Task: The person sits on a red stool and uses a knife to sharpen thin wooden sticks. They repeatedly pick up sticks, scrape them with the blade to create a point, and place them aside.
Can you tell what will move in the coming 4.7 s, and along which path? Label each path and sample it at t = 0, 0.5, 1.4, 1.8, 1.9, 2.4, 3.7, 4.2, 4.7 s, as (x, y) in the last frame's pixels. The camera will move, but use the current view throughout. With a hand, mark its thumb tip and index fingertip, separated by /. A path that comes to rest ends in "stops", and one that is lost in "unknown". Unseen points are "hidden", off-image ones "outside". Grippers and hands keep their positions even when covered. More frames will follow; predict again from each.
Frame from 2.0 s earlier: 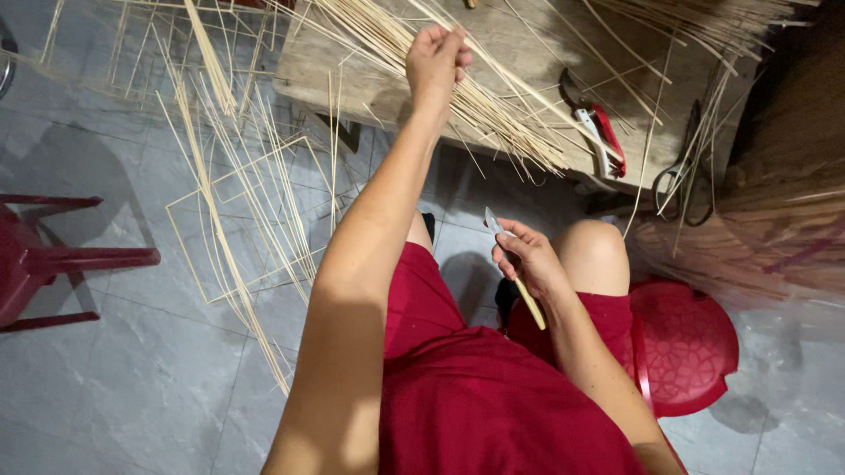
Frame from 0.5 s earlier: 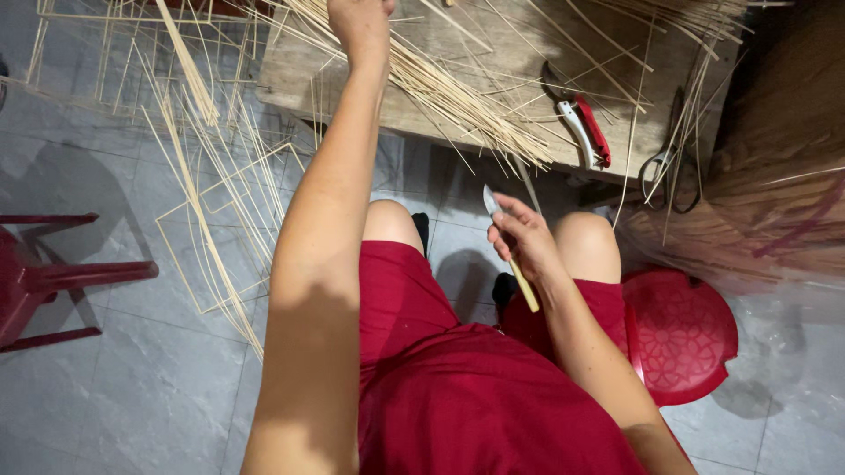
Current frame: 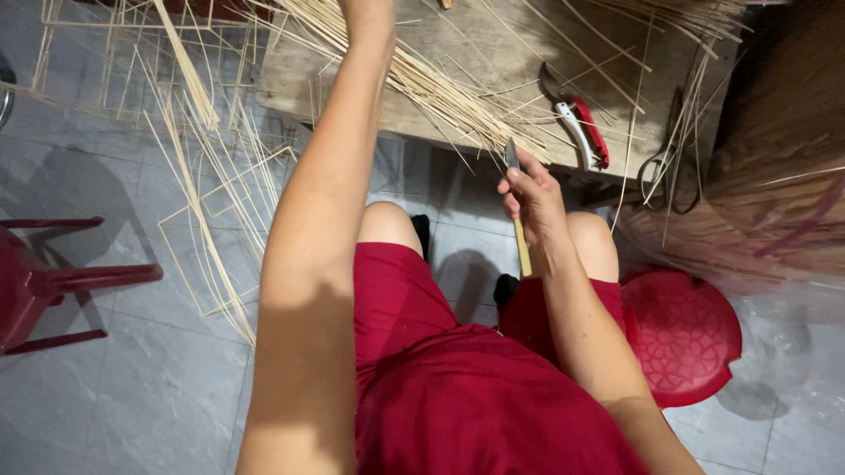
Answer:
knife with yellowish wooden handle: (518, 207) (562, 145) (681, 285) (640, 291) (601, 287) hidden (631, 95) (557, 85) (535, 77)
long thin bamboo stick: (409, 35) (395, 33) (330, 81) (388, 114) (388, 116) (410, 139) (490, 172) (461, 140) (423, 123)
right hand: (512, 170)/(510, 149) (547, 137)/(562, 96) (649, 296)/(647, 268) (603, 276)/(608, 231) (560, 277)/(565, 220) (489, 295)/(490, 299) (602, 55)/(590, 64) (535, 83)/(547, 63) (567, 66)/(583, 36)

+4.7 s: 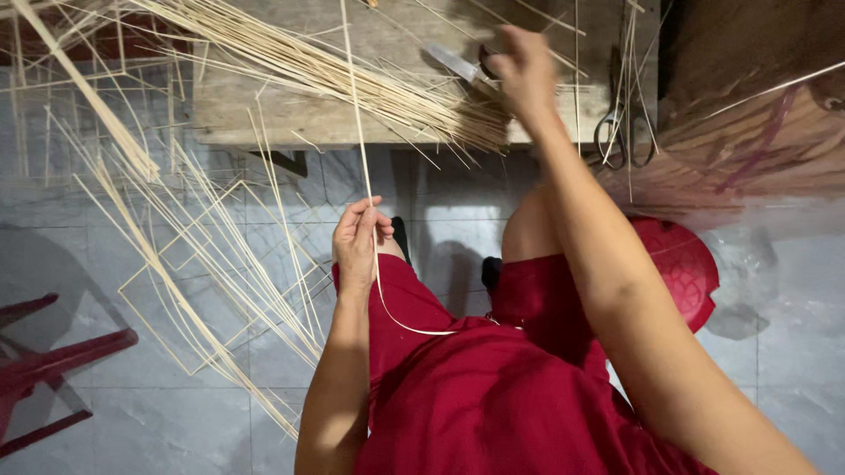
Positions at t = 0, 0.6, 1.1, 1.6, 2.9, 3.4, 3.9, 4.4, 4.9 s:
long thin bamboo stick: (363, 148) (373, 141) (357, 136) (362, 138) (392, 156) (412, 169) (350, 155) (258, 146) (291, 152)
large black scissors: (621, 113) (621, 113) (621, 113) (621, 113) (613, 162) (512, 143) (607, 140) (632, 134) (612, 169)
small bunch of thin bamboo strips: (629, 69) (625, 54) (630, 54) (586, 48) (565, 88) stops
left hand: (372, 211)/(377, 201) (379, 197)/(384, 187) (368, 196)/(374, 185) (372, 195)/(378, 186) (380, 209)/(389, 199) (385, 222)/(396, 216) (351, 200)/(358, 189) (231, 136)/(228, 117) (272, 147)/(271, 130)
right hand: (496, 61)/(505, 28) (603, 90)/(644, 84) (627, 73)/(636, 76) (590, 58)/(591, 56) (598, 174)/(606, 137) (499, 150)/(502, 111) (601, 115)/(612, 101) (620, 142)/(641, 119) (441, 284)/(436, 269)

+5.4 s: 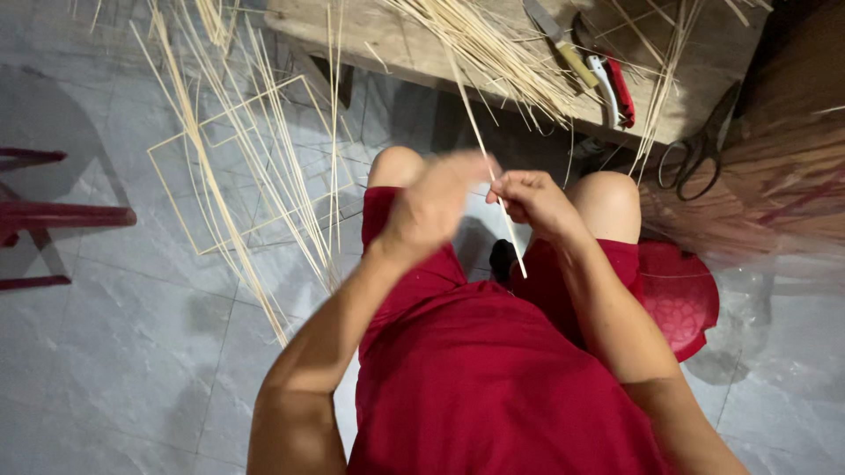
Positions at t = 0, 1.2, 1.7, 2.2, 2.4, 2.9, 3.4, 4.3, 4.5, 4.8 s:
knife with yellowish wooden handle: (561, 44) (588, 56) (642, 140) (554, 214) (546, 214) (540, 213) (538, 210) (525, 190) (519, 190) (491, 213)
long thin bamboo stick: (469, 112) (477, 28) (484, 74) (468, 84) (476, 84) (477, 82) (471, 83) (475, 83) (487, 89) (519, 102)
left hand: (460, 189)/(480, 170) (461, 129)/(465, 106) (531, 176)/(555, 164) (510, 175)/(515, 145) (509, 175)/(522, 146) (510, 175)/(520, 150) (503, 169)/(522, 144) (495, 164)/(511, 145) (484, 164)/(485, 144) (468, 228)/(450, 226)
right hand: (500, 185)/(495, 196) (603, 83)/(599, 72) (643, 150)/(636, 110) (569, 224)/(547, 158) (562, 219)/(545, 154) (554, 221)/(538, 162) (549, 215)/(540, 160) (537, 199)/(524, 151) (528, 207)/(518, 159) (483, 228)/(479, 193)

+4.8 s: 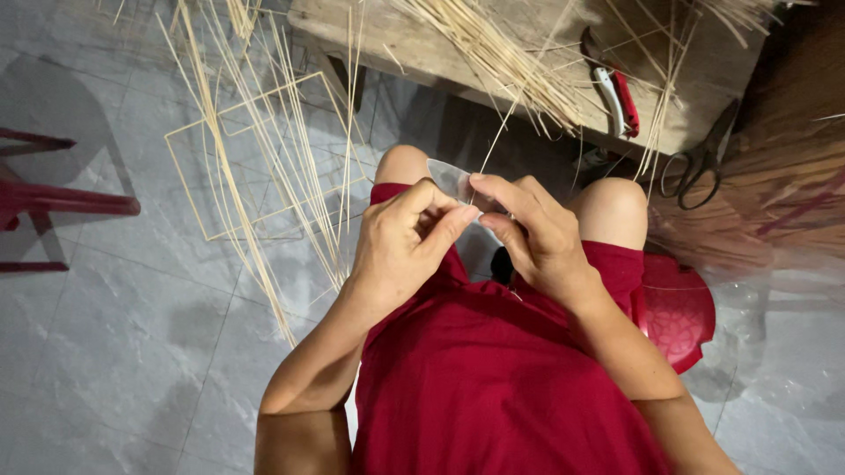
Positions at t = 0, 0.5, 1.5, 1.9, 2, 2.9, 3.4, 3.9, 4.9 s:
knife with yellowish wooden handle: (491, 201) (496, 198) (550, 131) (603, 98) (617, 90) (632, 116) (619, 111) stops
long thin bamboo stick: (520, 95) (512, 94) (539, 111) (557, 109) (554, 118) (262, 165) (302, 166) (280, 173) (285, 174)
left hand: (468, 214)/(452, 212) (462, 215)/(452, 218) (528, 193)/(527, 155) (474, 204)/(487, 193) (459, 214)/(472, 204) (277, 234)/(286, 222) (319, 222)/(317, 209) (307, 217)/(300, 205) (303, 212)/(288, 203)
right hand: (482, 216)/(480, 178) (484, 212)/(509, 156) (533, 143)/(556, 94) (590, 106)/(610, 67) (601, 94)/(624, 54) (642, 103)/(627, 98) (624, 109)/(610, 101) (632, 114)/(617, 108) (630, 113)/(617, 105)

